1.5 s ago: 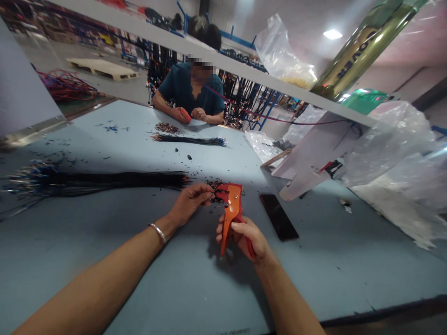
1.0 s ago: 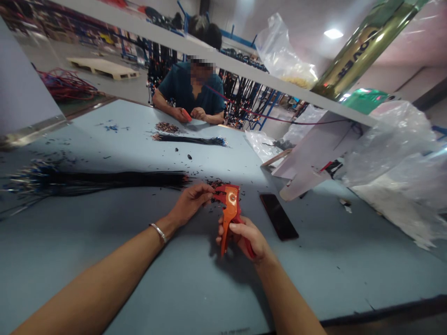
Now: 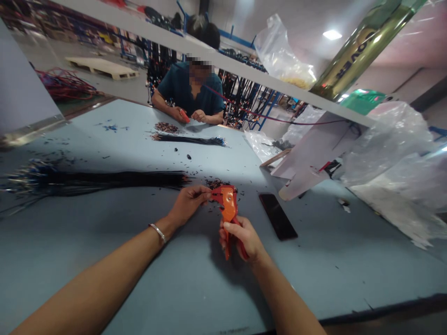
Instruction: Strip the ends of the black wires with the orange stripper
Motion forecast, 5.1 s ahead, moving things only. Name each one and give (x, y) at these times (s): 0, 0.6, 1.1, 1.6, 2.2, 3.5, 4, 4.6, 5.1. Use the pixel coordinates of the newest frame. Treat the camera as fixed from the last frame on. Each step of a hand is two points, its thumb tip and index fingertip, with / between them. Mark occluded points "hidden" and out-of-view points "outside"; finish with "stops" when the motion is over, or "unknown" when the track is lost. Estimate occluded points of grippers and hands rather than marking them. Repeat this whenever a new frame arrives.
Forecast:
orange wire stripper: (230, 210) (230, 210) (243, 206) (234, 205) (219, 213) (228, 204) (236, 205) (240, 207) (241, 206)
single black wire: (124, 188) (125, 187) (125, 188) (125, 188) (123, 187) (125, 188) (122, 186) (102, 196) hidden
left hand: (212, 194)/(211, 196) (213, 194)/(211, 197) (208, 192)/(207, 193) (211, 193)/(210, 193) (217, 205)/(216, 202) (214, 195)/(214, 194) (212, 192)/(212, 183) (125, 193)/(131, 186) outside
right hand: (224, 223)/(222, 227) (223, 221)/(227, 230) (239, 213)/(236, 215) (225, 222)/(225, 219) (223, 220)/(224, 204) (224, 217)/(218, 212) (236, 213)/(228, 207) (238, 214)/(233, 209) (240, 213)/(236, 207)

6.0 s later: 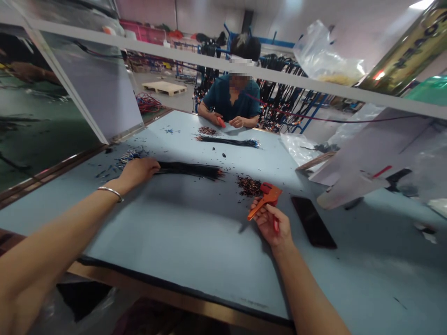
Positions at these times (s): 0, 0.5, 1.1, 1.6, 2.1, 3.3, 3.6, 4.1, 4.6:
orange wire stripper: (266, 200) (267, 199) (267, 200) (265, 201) (263, 198) (279, 198) (275, 198) (275, 195) (256, 193)
single black wire: hidden (144, 134) (166, 197) (169, 193) (184, 186) (178, 191) (176, 189) stops
left hand: (158, 169)/(158, 169) (150, 125)/(150, 124) (189, 204)/(192, 201) (202, 193)/(204, 195) (225, 179)/(232, 179) (227, 175)/(230, 172) (226, 182)/(232, 180) (229, 184)/(230, 185) (230, 183)/(229, 188)
right hand: (266, 205)/(262, 200) (266, 205)/(262, 200) (266, 205)/(264, 200) (264, 205)/(261, 199) (260, 207)/(254, 199) (275, 203)/(273, 196) (271, 202)/(268, 196) (281, 198)/(271, 193) (266, 189)/(251, 191)

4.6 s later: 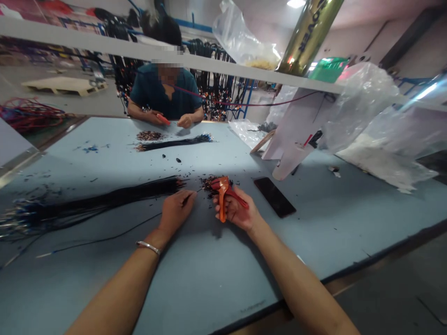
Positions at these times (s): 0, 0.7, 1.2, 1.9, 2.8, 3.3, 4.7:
orange wire stripper: (223, 195) (232, 197) (227, 197) (198, 226) (209, 214) stops
single black wire: (122, 234) (123, 232) (120, 231) (101, 247) (113, 242) (117, 242) (104, 247)
left hand: (194, 194)/(196, 199) (193, 194)/(194, 198) (185, 191)/(187, 188) (175, 204)/(177, 204) (179, 208)/(183, 207) (180, 207)/(184, 206) (177, 204)/(180, 205)
right hand: (232, 186)/(218, 195) (240, 190)/(229, 197) (227, 222)/(219, 200) (203, 264)/(190, 234) (207, 245)/(199, 227) (208, 245)/(199, 229) (205, 241)/(196, 226)

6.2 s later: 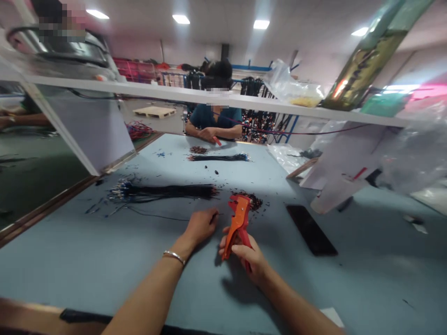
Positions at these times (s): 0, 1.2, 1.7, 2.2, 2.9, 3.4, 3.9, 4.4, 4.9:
orange wire stripper: (239, 222) (231, 227) (227, 218) (227, 220) (243, 217) (256, 214) (250, 216) (235, 219) (235, 219)
single black wire: (162, 217) (157, 216) (166, 211) (166, 209) (165, 205) (164, 213) (165, 212) (178, 209) (180, 209)
left hand: (216, 216)/(218, 219) (211, 214)/(212, 217) (212, 210)/(211, 212) (211, 212)/(205, 216) (212, 205)/(214, 205) (223, 201)/(224, 202) (225, 205)/(225, 208) (235, 210)/(232, 211) (237, 215)/(232, 213)
right hand: (233, 248)/(227, 232) (227, 259)/(220, 237) (220, 242)/(215, 229) (218, 258)/(214, 233) (238, 246)/(229, 223) (258, 223)/(246, 217) (245, 237)/(241, 228) (248, 230)/(244, 208) (248, 230)/(245, 207)

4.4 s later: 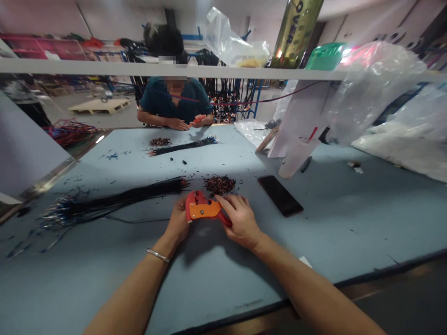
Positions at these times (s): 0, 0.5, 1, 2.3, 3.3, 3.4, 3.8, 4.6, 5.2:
orange wire stripper: (208, 210) (209, 210) (209, 208) (224, 193) (218, 210) stops
single black wire: (136, 221) (138, 221) (138, 221) (141, 224) (129, 223) (130, 223) (129, 223) stops
left hand: (205, 202)/(204, 203) (207, 206)/(204, 206) (210, 210)/(206, 208) (209, 199)/(208, 203) (197, 197)/(199, 199) stops
right hand: (223, 217)/(216, 197) (224, 217)/(216, 196) (227, 220)/(217, 197) (225, 211)/(225, 210) (224, 223)/(213, 220) stops

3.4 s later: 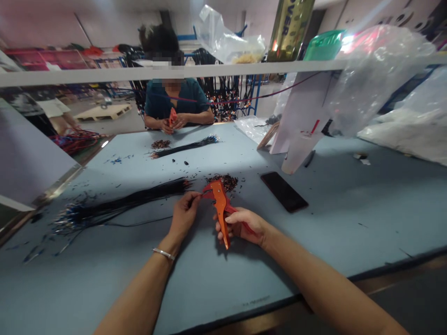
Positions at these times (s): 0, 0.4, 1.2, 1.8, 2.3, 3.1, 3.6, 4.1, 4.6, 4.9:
right hand: (227, 222)/(216, 219) (226, 222)/(216, 221) (228, 220)/(218, 219) (227, 224)/(217, 221) (227, 228)/(218, 221) (225, 229)/(217, 224) (224, 225)/(220, 223) (224, 226)/(221, 224) stops

